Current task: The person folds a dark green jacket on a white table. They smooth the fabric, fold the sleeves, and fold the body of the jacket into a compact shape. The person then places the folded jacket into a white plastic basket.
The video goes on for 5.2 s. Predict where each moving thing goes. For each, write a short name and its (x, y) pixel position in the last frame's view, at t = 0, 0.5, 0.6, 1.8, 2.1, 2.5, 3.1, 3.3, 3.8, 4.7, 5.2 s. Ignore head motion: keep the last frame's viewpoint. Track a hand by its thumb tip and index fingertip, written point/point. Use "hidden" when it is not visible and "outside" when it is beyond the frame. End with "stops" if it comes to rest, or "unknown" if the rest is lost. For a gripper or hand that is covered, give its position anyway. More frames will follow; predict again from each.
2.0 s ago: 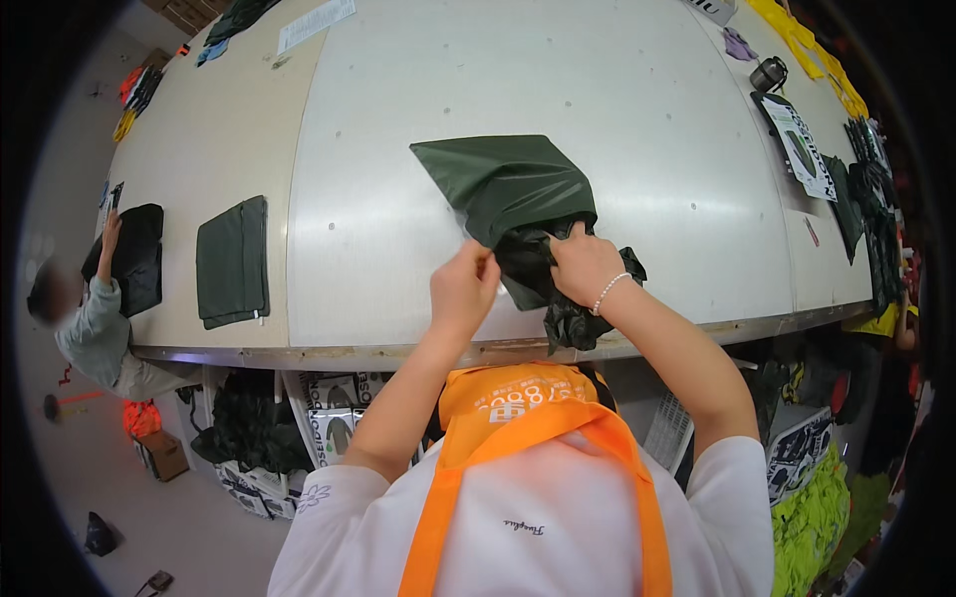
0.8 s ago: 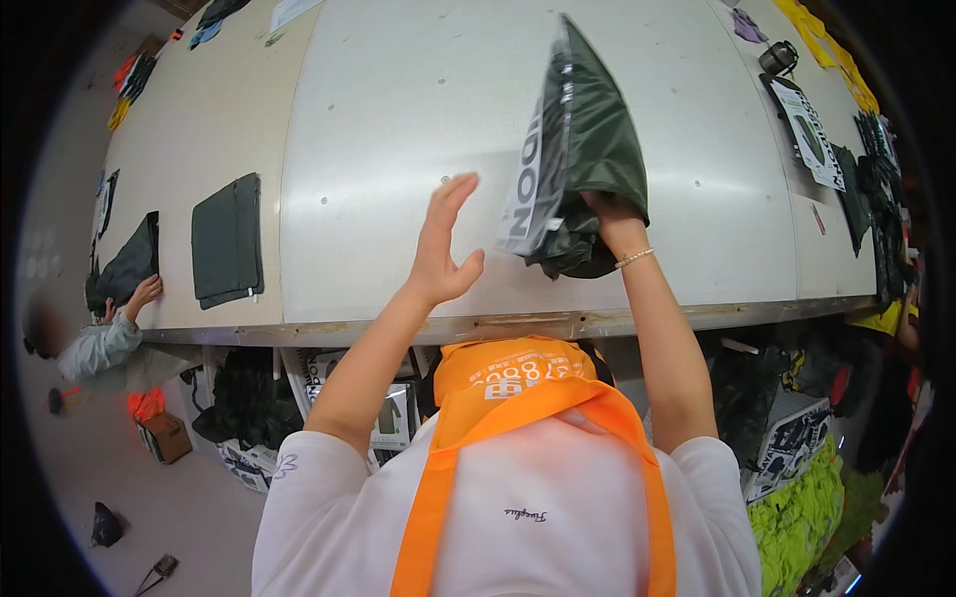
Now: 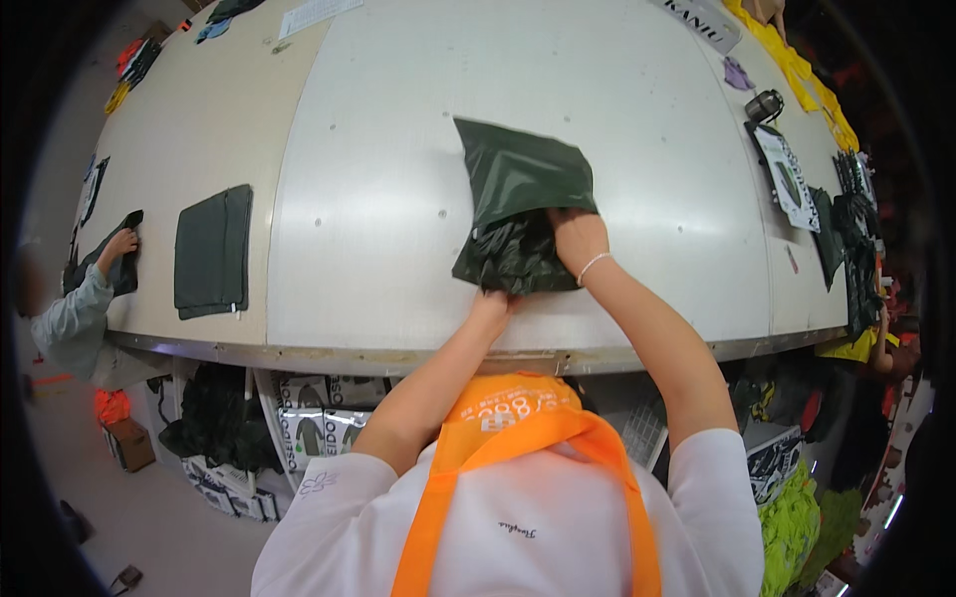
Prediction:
dark green pouch with printed label: (526, 182) (533, 188) (526, 190) (531, 208) (522, 199) (518, 190) (533, 176) (529, 175) (510, 157) (531, 169) (536, 188)
folded dark green jacket: (518, 257) (516, 262) (511, 275) (518, 293) (516, 286) (521, 276) (529, 254) (528, 249) (552, 215) (576, 203) (608, 225)
left hand: (510, 271)/(505, 257) (519, 269)/(521, 263) (523, 267)/(527, 260) (528, 286)/(534, 284) (524, 281)/(530, 278) (531, 271)/(535, 268) (532, 262)/(540, 258) (531, 260)/(540, 258) (506, 242)/(519, 240) (550, 242)/(584, 198) (578, 248)/(608, 201)
right hand: (560, 225)/(551, 203) (534, 219)/(536, 224) (506, 229)/(505, 210) unknown

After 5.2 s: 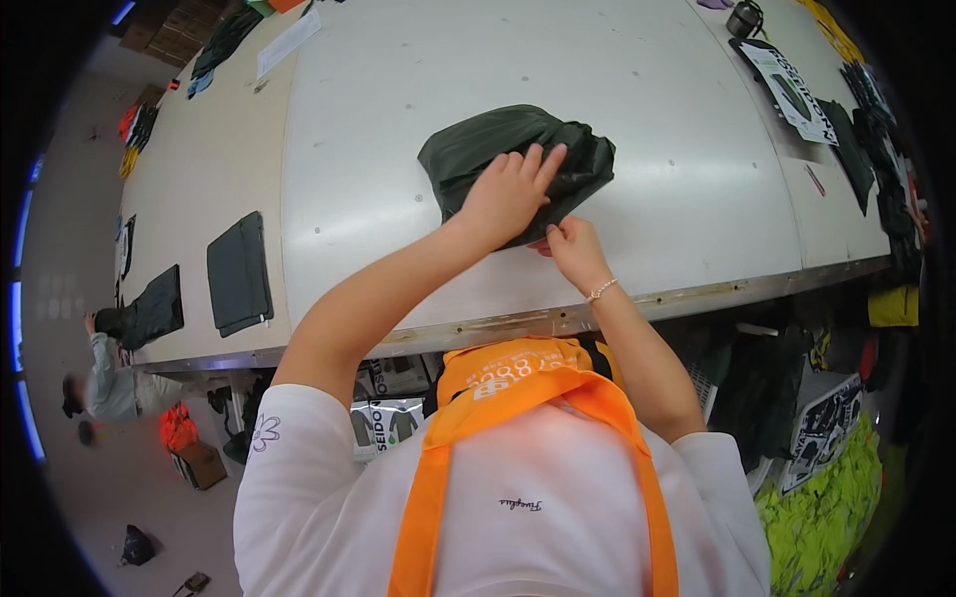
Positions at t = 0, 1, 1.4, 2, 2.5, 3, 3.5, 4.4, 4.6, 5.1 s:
dark green pouch with printed label: (485, 154) (501, 181) (510, 181) (519, 191) (507, 222) (511, 259) (509, 248) (526, 262) stops
left hand: (542, 201)/(555, 147) (559, 233)/(574, 222) (565, 210)/(581, 194) (566, 242)/(583, 202) (572, 221)/(573, 179) (559, 238)/(560, 210) (577, 288)/(569, 238) (536, 184)/(533, 170) (538, 184)/(538, 176) (536, 175)/(533, 178)
right hand: (548, 228)/(548, 243) (586, 245)/(595, 237) (537, 286)/(535, 281) (572, 272)/(573, 272) (583, 234)/(596, 196) (568, 206)/(564, 194) (584, 282)/(589, 270) (554, 176)/(558, 177) (550, 176)/(550, 178) (575, 236)/(575, 236)

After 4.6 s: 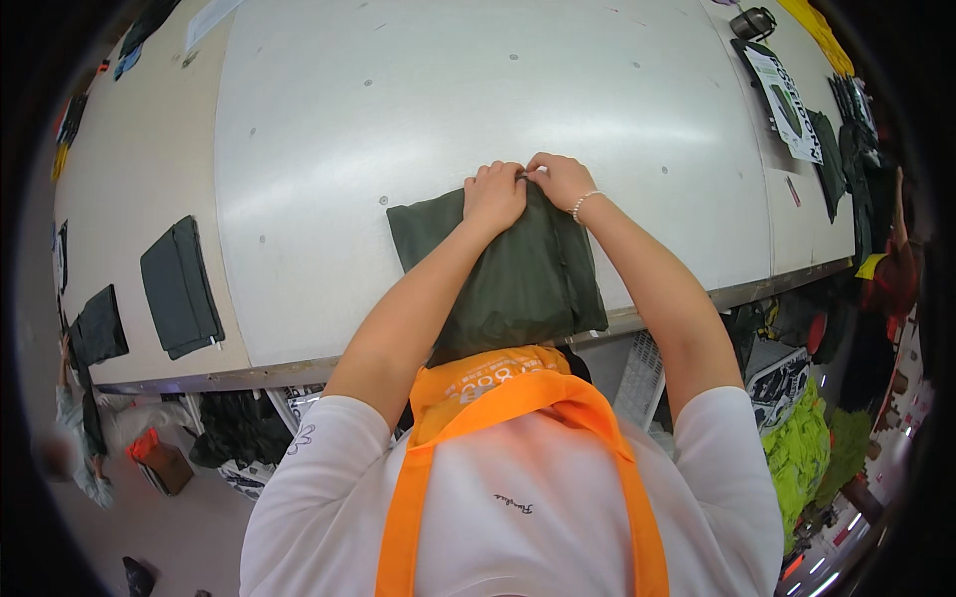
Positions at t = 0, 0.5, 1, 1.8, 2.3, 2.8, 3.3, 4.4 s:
dark green pouch with printed label: (503, 272) (502, 264) (601, 265) (527, 314) (376, 419) hidden hidden hidden
dark green hooded jacket: hidden hidden hidden hidden hidden (715, 342) (715, 342) (785, 372)
left hand: (520, 182)/(518, 170) (517, 169)/(511, 171) (629, 235)/(606, 224) (514, 379)/(452, 398) (457, 439)/(451, 434) (417, 414)/(407, 407) (760, 253)/(781, 232) (784, 370)/(801, 336)
right hand: (534, 174)/(533, 175) (566, 253)/(566, 253) (619, 302)/(605, 296) (597, 271)/(577, 227) (487, 402)/(480, 386) (625, 381)/(623, 379) (678, 355)/(673, 357) (814, 407)/(815, 399)

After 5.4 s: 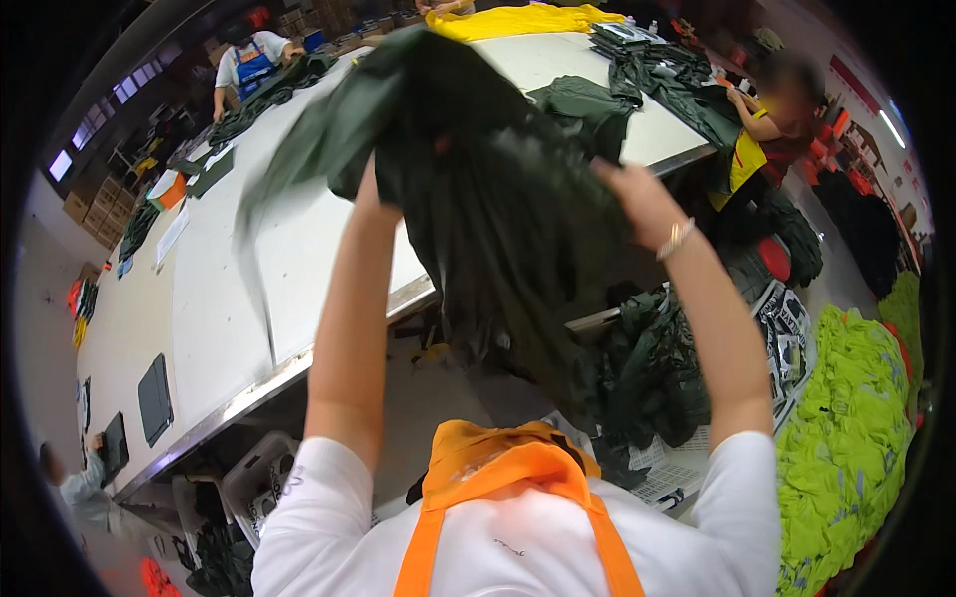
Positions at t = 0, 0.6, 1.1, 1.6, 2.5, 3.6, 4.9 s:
dark green hooded jacket: (463, 187) (366, 278) (291, 288) (257, 266) (337, 333) (326, 332) (316, 334)
left hand: (432, 125)/(437, 115) (310, 228)/(307, 192) (79, 291)/(81, 268) unknown
right hand: (589, 170)/(576, 184) (496, 191)/(466, 173) (500, 8)/outside unknown

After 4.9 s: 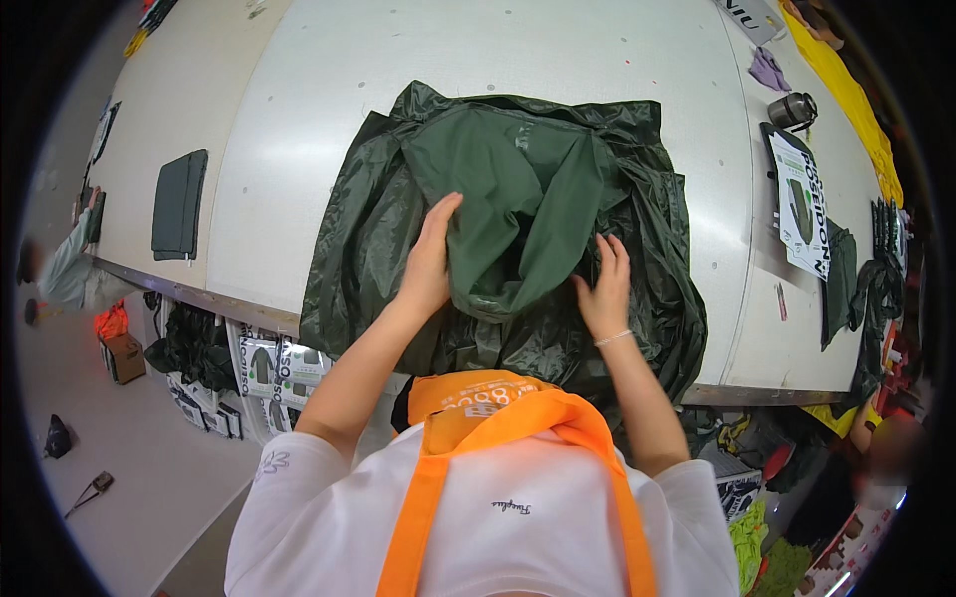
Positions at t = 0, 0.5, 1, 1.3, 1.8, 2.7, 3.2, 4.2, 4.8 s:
dark green hooded jacket: (508, 254) (505, 241) (500, 238) (502, 233) (524, 243) (536, 234) (516, 222) (507, 221) (507, 212)
small reddish thread snips: (781, 301) (781, 301) (781, 301) (781, 301) (781, 301) (774, 297) (637, 144) (545, 120) (537, 121)
left hand: (459, 242)/(447, 195) (387, 204)/(371, 200) (509, 284)/(515, 267) (498, 267)/(502, 242) (435, 187)/(426, 170) (522, 157)/(520, 140) (531, 134)/(528, 129) stops
right hand: (591, 274)/(603, 238) (643, 228)/(643, 219) (649, 199)/(653, 205) (601, 215)/(607, 194) (527, 317)/(515, 295) (774, 304)/(777, 303) (642, 165)/(649, 158) (551, 135)/(557, 134) (545, 132)/(552, 131)

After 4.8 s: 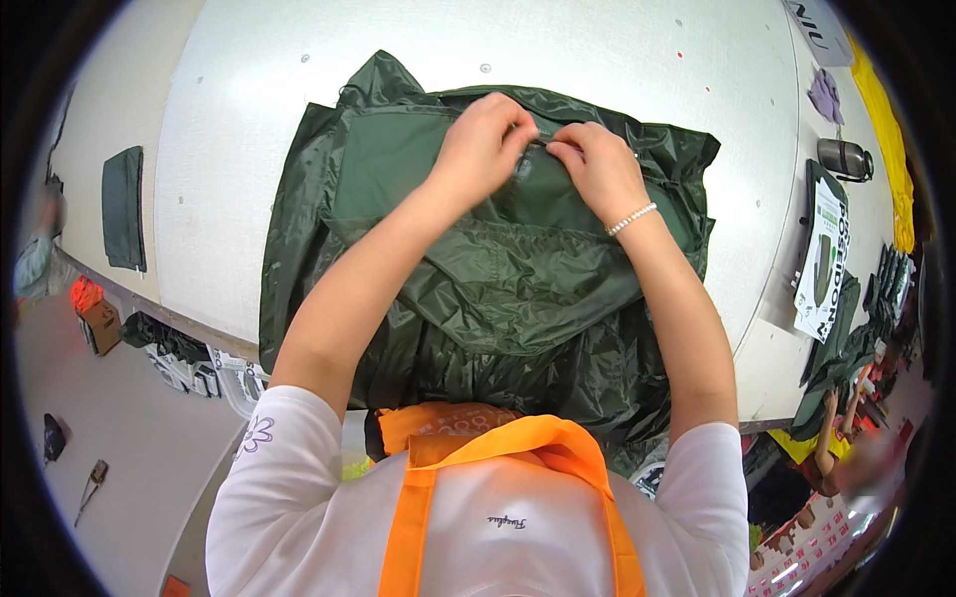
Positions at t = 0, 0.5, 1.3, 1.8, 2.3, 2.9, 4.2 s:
dark green hooded jacket: (490, 261) (464, 261) (470, 247) (471, 248) (515, 265) (555, 268) (562, 266)
small reddish thread snips: (550, 143) (421, 77) (447, 53) (433, 82) (704, 218) (771, 249) (775, 248)
left hand: (532, 144)/(526, 140) (423, 327)/(420, 322) (443, 78)/(436, 77) (437, 75)/(429, 80) (573, 315)/(557, 302) (699, 177)/(689, 171) (698, 169)/(692, 171)
right hand: (556, 145)/(566, 141) (438, 90)/(445, 85) (464, 69)/(481, 75) (467, 91)/(482, 89) (685, 206)/(692, 211) (717, 213)/(722, 211) (717, 211)/(721, 209)

